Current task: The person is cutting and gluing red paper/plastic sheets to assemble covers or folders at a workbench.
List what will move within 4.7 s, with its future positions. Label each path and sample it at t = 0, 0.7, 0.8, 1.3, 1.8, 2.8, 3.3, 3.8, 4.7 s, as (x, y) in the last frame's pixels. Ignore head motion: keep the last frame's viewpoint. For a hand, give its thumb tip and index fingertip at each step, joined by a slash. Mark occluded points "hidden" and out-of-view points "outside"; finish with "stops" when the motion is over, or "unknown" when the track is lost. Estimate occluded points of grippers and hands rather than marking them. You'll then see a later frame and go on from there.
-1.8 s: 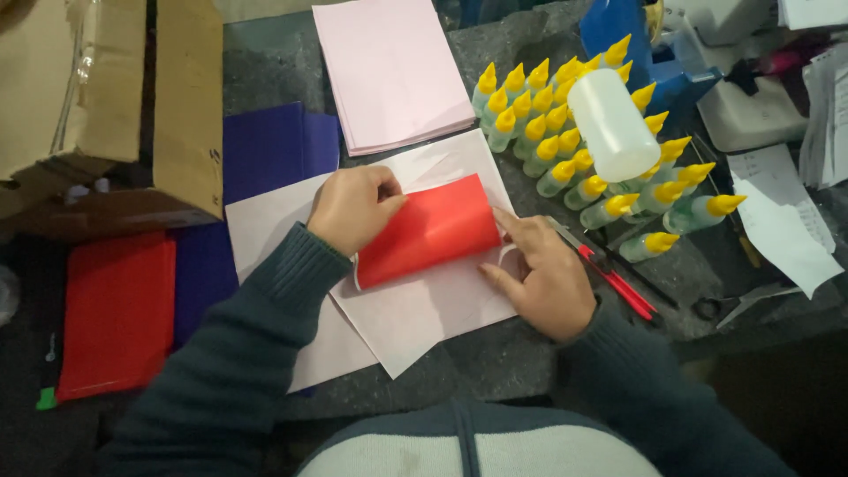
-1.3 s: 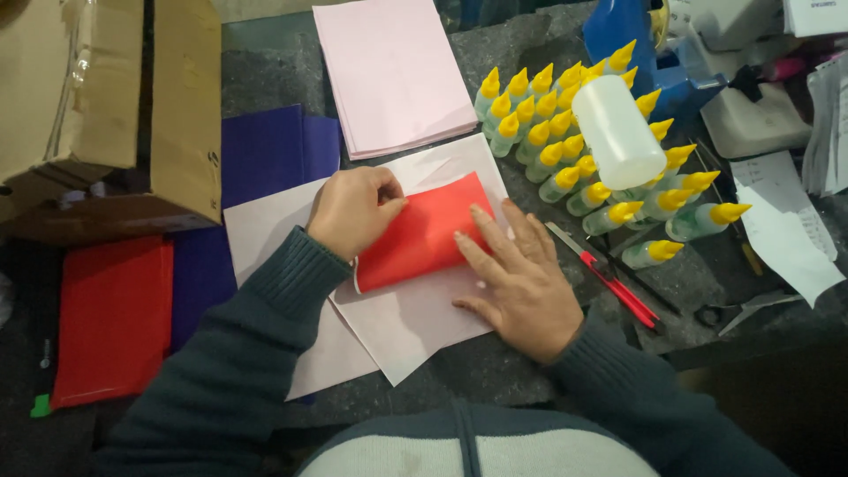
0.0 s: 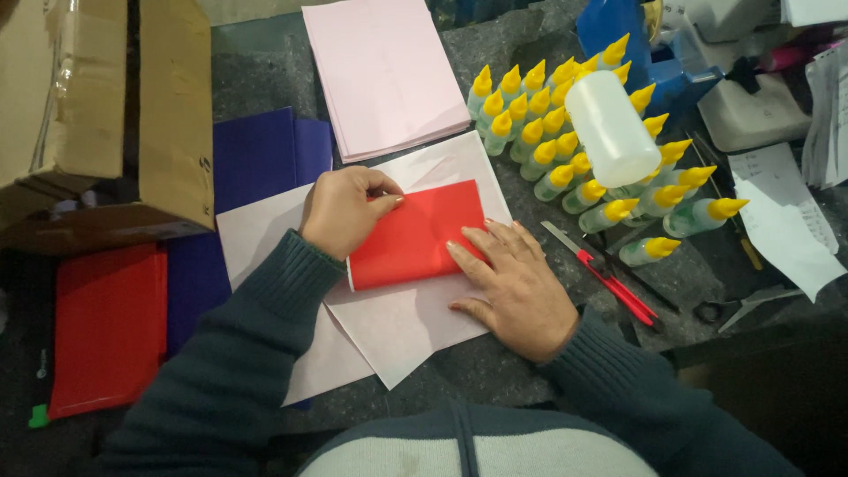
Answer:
red paper sheet with white back: (419, 235) (417, 234) (418, 234) (419, 233) (420, 233) (420, 233) (418, 227) (405, 284) (398, 262)
left hand: (397, 201)/(396, 194) (396, 200)/(394, 193) (396, 200)/(394, 194) (395, 200)/(394, 194) (396, 200)/(394, 194) (396, 200)/(395, 194) (387, 190)/(386, 182) (393, 400)/(407, 380) (387, 299)/(377, 281)
right hand: (455, 307)/(453, 244) (460, 303)/(474, 239) (465, 302)/(482, 242) (481, 295)/(498, 264) (488, 291)/(496, 256) (487, 294)/(494, 275) (527, 256)/(533, 233) (536, 292)/(518, 257) (478, 277)/(486, 276)

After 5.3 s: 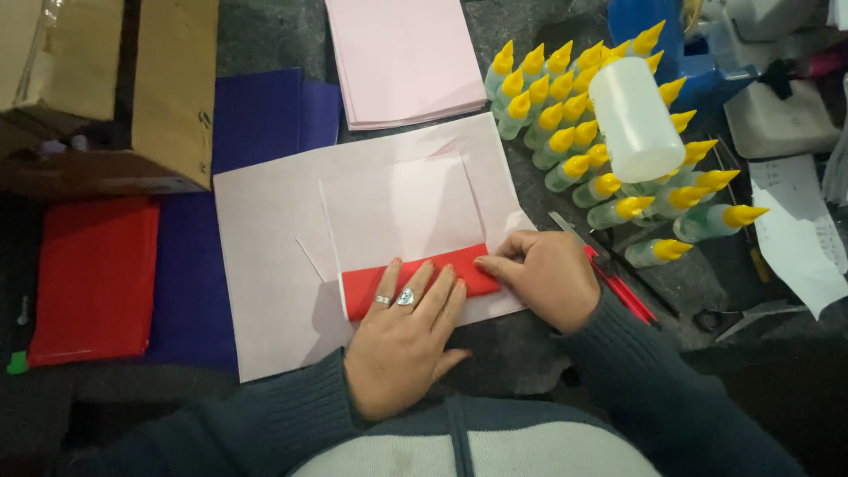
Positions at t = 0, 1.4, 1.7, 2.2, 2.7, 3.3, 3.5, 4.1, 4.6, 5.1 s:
left hand: (466, 357)/(460, 281) (463, 361)/(455, 280) (464, 361)/(456, 281) (466, 364)/(461, 285) (465, 363)/(462, 284) (467, 363)/(460, 283) (464, 373)/(455, 288) (463, 378)/(452, 284) (438, 393)/(417, 288) (392, 356)/(356, 278)
right hand: (482, 263)/(499, 263) (477, 267)/(502, 267) (477, 267)/(502, 266) (482, 265)/(502, 265) (485, 298)/(479, 272) (480, 309)/(469, 272) (478, 311)/(469, 275) (477, 343)/(463, 278) (489, 350)/(481, 274) (487, 351)/(481, 273)

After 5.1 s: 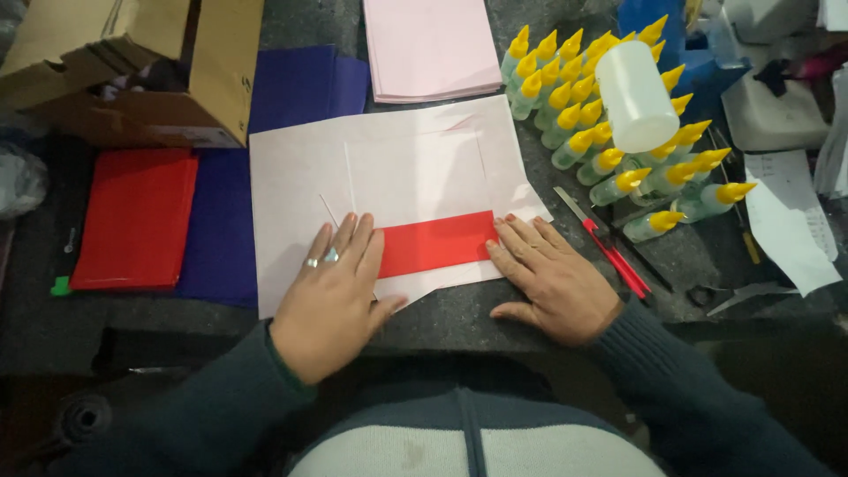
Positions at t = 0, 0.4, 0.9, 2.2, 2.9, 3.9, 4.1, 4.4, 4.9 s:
red paper sheet with white back: (424, 209) (419, 208) (447, 197) (457, 193) stops
large white glue bottle with yellow nozzle: (636, 97) (636, 97) (691, 64) (584, 146) (575, 144) (584, 201) (582, 202) (567, 206) (554, 210)
left hand: (405, 308)/(375, 234) (426, 295)/(424, 240) (472, 319)/(457, 237) (499, 328)/(482, 248) (501, 329)/(480, 251) (499, 324)/(484, 243) (499, 324)/(484, 242) (502, 322)/(481, 245) (501, 326)/(476, 258)
right hand: (493, 311)/(491, 239) (573, 213)/(625, 158) (689, 95)/(754, 56) (588, 162)/(634, 113) (573, 163)/(622, 89) (589, 219)/(639, 191) (585, 224)/(638, 193) (570, 244)/(607, 199) (565, 250)/(589, 210)

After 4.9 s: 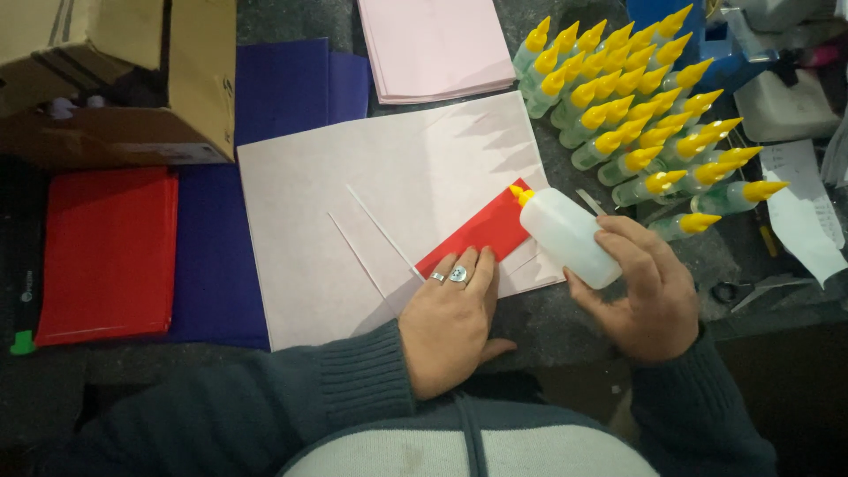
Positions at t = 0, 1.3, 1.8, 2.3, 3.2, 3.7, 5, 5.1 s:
red paper sheet with white back: (454, 211) (452, 211) (438, 203) (414, 200) (413, 200) (412, 200) (460, 207) (463, 206)
large white glue bottle with yellow nozzle: (570, 236) (645, 137) (498, 175) (467, 199) (470, 197) (469, 199) (603, 138) (611, 135)
left hand: (510, 353)/(478, 280) (509, 351)/(484, 264) (511, 354)/(498, 264) (516, 357)/(508, 267) (518, 356)/(507, 267) (516, 358)/(506, 268) (508, 365)/(506, 276) (507, 362)/(500, 279)
right hand: (575, 272)/(605, 234) (676, 158)/(687, 122) (493, 187)/(508, 127) (454, 231)/(466, 158) (447, 231)/(468, 160) (447, 234)/(467, 162) (584, 135)/(593, 106) (598, 129)/(601, 104)

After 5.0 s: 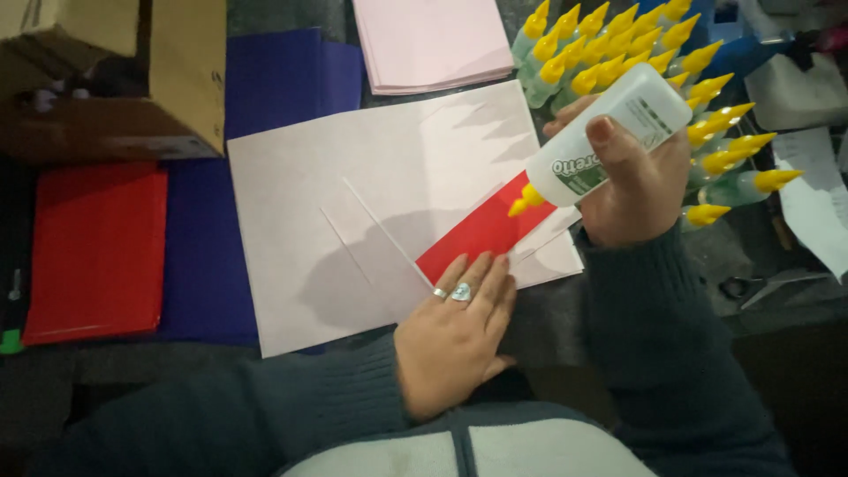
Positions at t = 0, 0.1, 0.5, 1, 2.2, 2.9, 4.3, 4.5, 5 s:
large white glue bottle with yellow nozzle: (606, 136) (614, 133) (604, 120) (602, 118) (587, 124) (574, 135) (557, 144) (531, 161) (520, 168)
left hand: (508, 370)/(505, 279) (507, 367)/(500, 282) (513, 360)/(490, 273) (513, 359)/(487, 274) (513, 358)/(485, 274) (509, 359)/(484, 277) (512, 355)/(487, 274) stops
right hand: (586, 134)/(595, 102) (601, 127)/(604, 100) (561, 133)/(630, 96) (552, 134)/(625, 94) (535, 136)/(605, 100) (521, 149)/(589, 106) (503, 162)/(564, 121) (487, 174)/(546, 128) (475, 184)/(537, 132)

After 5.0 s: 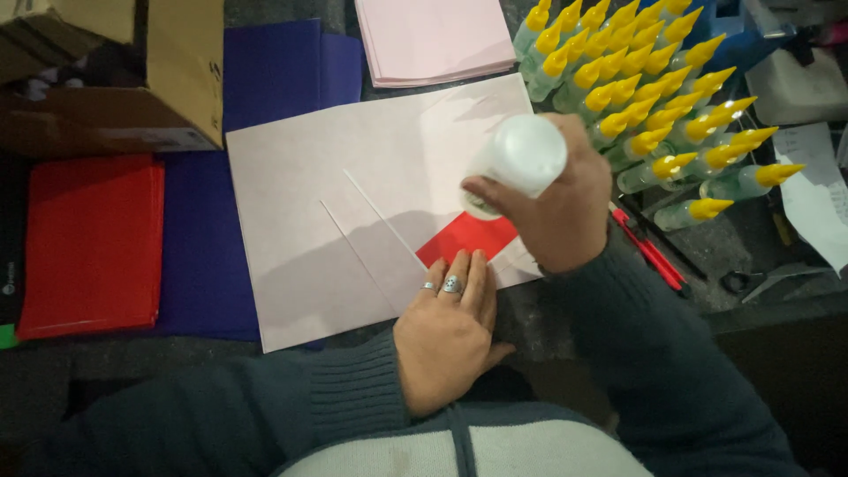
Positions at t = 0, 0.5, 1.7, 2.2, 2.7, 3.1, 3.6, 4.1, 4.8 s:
red paper sheet with white back: (444, 199) (435, 200) (408, 195) (410, 195) (449, 200) (451, 201) (447, 201) (447, 201) (454, 202)
large white glue bottle with yellow nozzle: (514, 164) (503, 174) (458, 210) (464, 207) (518, 161) (522, 155) (512, 164) (512, 164) (539, 145)
right hand: (469, 180)/(530, 127) (455, 197)/(508, 144) (422, 227)/(464, 172) (427, 222)/(470, 169) (476, 170)/(532, 128) (472, 173)/(522, 134) (466, 178)/(517, 133) (470, 174)/(520, 134) (500, 151)/(551, 123)

